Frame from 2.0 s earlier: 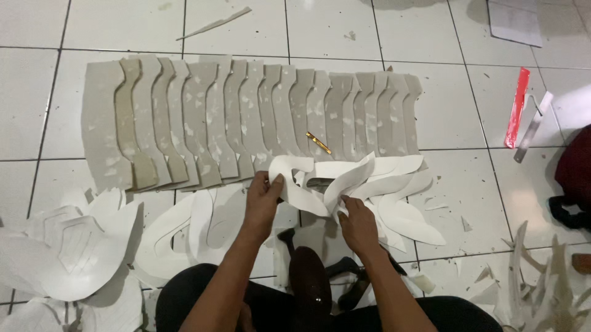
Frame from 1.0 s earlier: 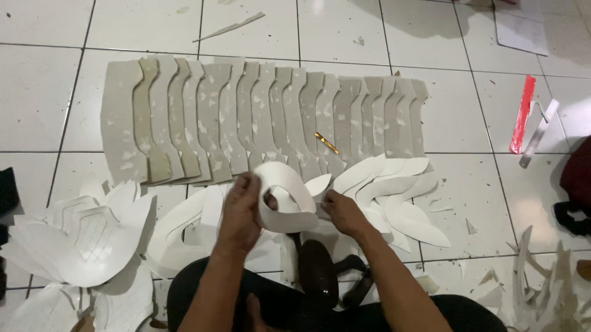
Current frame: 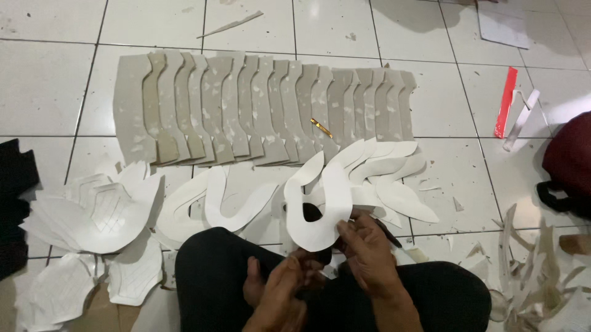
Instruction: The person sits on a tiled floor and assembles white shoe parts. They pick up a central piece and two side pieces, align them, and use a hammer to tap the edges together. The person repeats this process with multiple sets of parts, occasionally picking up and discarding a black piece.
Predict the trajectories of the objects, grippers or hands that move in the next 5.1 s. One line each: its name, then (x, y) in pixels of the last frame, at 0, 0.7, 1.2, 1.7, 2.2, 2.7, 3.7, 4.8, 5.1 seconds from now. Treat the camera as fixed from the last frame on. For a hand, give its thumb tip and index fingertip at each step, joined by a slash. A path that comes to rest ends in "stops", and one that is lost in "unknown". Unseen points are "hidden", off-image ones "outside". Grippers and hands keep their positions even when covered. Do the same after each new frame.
white U-shaped shoe piece: (317, 234) (331, 270) (355, 285) (372, 285) (405, 297) (446, 310) (429, 302) (319, 265) (319, 264)
white quilted shoe panel: (135, 269) (135, 269) (138, 264) (136, 262) (178, 240) (311, 228) (315, 221) stops
left hand: (252, 259)/(311, 254) (260, 267)/(258, 250) (151, 284)/(133, 278) (135, 279)/(136, 282) (169, 268)/(164, 254) (298, 226)/(288, 203) (284, 230)/(276, 222) (304, 262)/(299, 245) (303, 259)/(292, 247)
right hand: (341, 224)/(338, 210) (348, 255)/(347, 230) (369, 263)/(367, 239) (387, 263)/(385, 240) (423, 269)/(416, 256) (468, 284)/(463, 272) (445, 280)/(442, 255) (336, 259)/(333, 249) (336, 257)/(334, 247)

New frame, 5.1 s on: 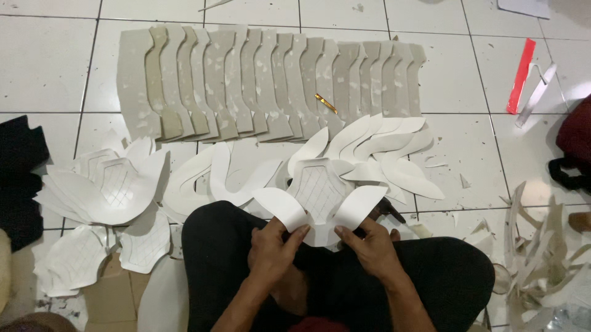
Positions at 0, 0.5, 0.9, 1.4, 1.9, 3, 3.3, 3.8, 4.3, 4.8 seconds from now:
left hand: (304, 230)/(294, 219) (305, 227)/(298, 221) (304, 230)/(299, 220) (304, 230)/(298, 218) (302, 230)/(298, 220) (304, 228)/(299, 218) (304, 228)/(300, 217) (305, 228)/(301, 219) (304, 228)/(291, 217) (305, 227)/(282, 214)

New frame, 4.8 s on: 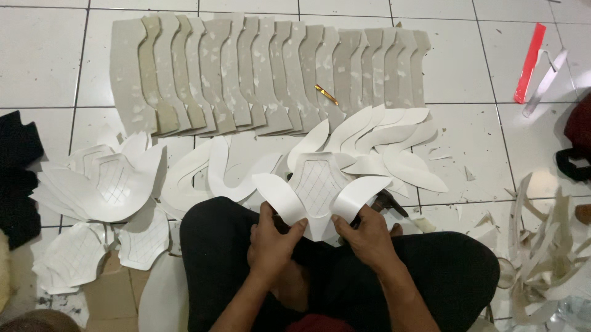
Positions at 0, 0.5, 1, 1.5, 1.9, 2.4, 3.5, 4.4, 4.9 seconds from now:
white U-shaped shoe piece: (319, 228) (318, 228) (320, 225) (327, 224) (330, 223) (330, 223) (331, 223) (330, 222) (324, 228)
left hand: (304, 224)/(281, 211) (306, 216)/(284, 207) (312, 221)/(317, 215) (322, 236)/(328, 216) (323, 232)/(328, 216) (328, 236)/(334, 206) (326, 233)/(334, 206) (326, 233)/(335, 206) (311, 224)/(298, 203)
right hand: (336, 218)/(337, 211) (335, 214)/(338, 208) (334, 217)/(337, 216) (349, 209)/(350, 208) (347, 201)/(347, 189) (347, 220)/(352, 212) (343, 198)/(349, 193) (346, 183)/(341, 182) (341, 201)/(340, 187)

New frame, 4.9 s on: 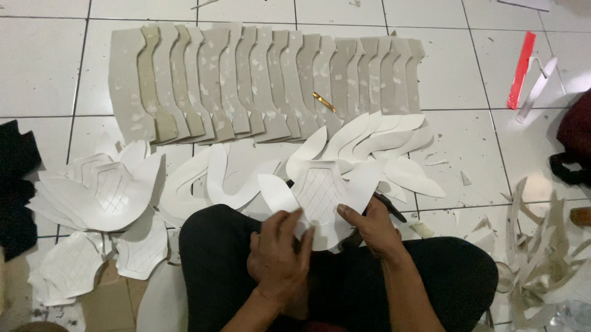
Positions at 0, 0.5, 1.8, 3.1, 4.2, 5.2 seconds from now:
left hand: (310, 230)/(297, 209) (299, 214)/(290, 204) (296, 204)/(294, 199) (296, 200)/(288, 203) (297, 203)/(289, 200) (289, 203)/(284, 197)
right hand: (340, 206)/(339, 192) (364, 201)/(374, 191) (315, 239)/(310, 218) (307, 239)/(306, 209) (341, 205)/(350, 188) (335, 194)/(336, 190)

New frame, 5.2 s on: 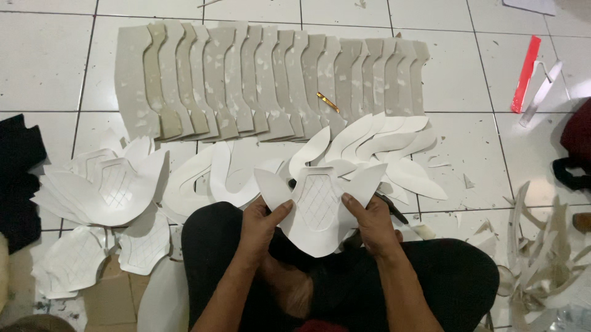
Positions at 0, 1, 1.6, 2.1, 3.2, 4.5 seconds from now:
white U-shaped shoe piece: (319, 242) (314, 238) (312, 236) (307, 239) (321, 225) (317, 245)
white quilted shoe panel: (318, 199) (312, 196) (311, 194) (307, 195) (322, 183) (322, 204)
cobbler's hammer: (390, 210) (374, 213) (410, 204) (372, 206) (351, 239) (399, 201)
left hand: (293, 203)/(288, 196) (292, 208)/(280, 196) (287, 206)/(283, 197) (284, 208)/(280, 198) (301, 196)/(298, 194) (293, 213)/(288, 211)
right hand: (339, 194)/(340, 191) (371, 212)/(388, 209) (393, 219)/(415, 202) (364, 221)/(370, 203) (342, 251)/(346, 222) (380, 209)/(393, 195)

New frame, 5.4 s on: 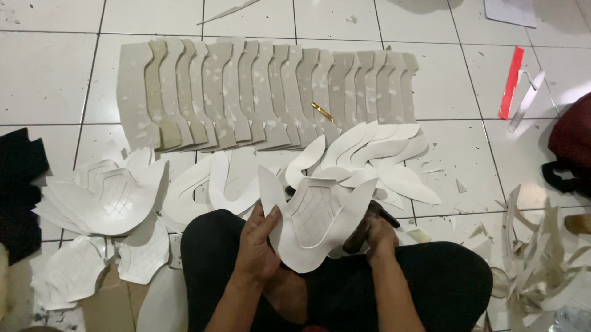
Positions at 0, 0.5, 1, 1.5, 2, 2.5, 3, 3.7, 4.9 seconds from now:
white U-shaped shoe piece: (305, 257) (319, 269) (321, 274) (317, 275) (321, 271) (318, 263) (317, 258) (219, 226) (114, 204)
white quilted shoe panel: (313, 213) (324, 223) (323, 230) (320, 231) (321, 223) (320, 215) (317, 211) (212, 186) (110, 178)
cobbler's hammer: (368, 224) (384, 224) stops
left hand: (278, 209)/(279, 190) (289, 226)/(288, 206) (292, 237)/(291, 226) (288, 235)/(287, 225) (277, 222)/(285, 215) (293, 234)/(285, 210) (293, 232)/(288, 211) (187, 214)/(179, 201) (286, 178)/(283, 173)
right hand: (372, 216)/(378, 225) (358, 226)/(355, 215) (357, 229)/(358, 217) (364, 223)/(356, 218) (364, 217)/(355, 212) (363, 211)/(353, 200) (344, 224)/(345, 205) (368, 219)/(357, 215) (358, 219)/(352, 219)

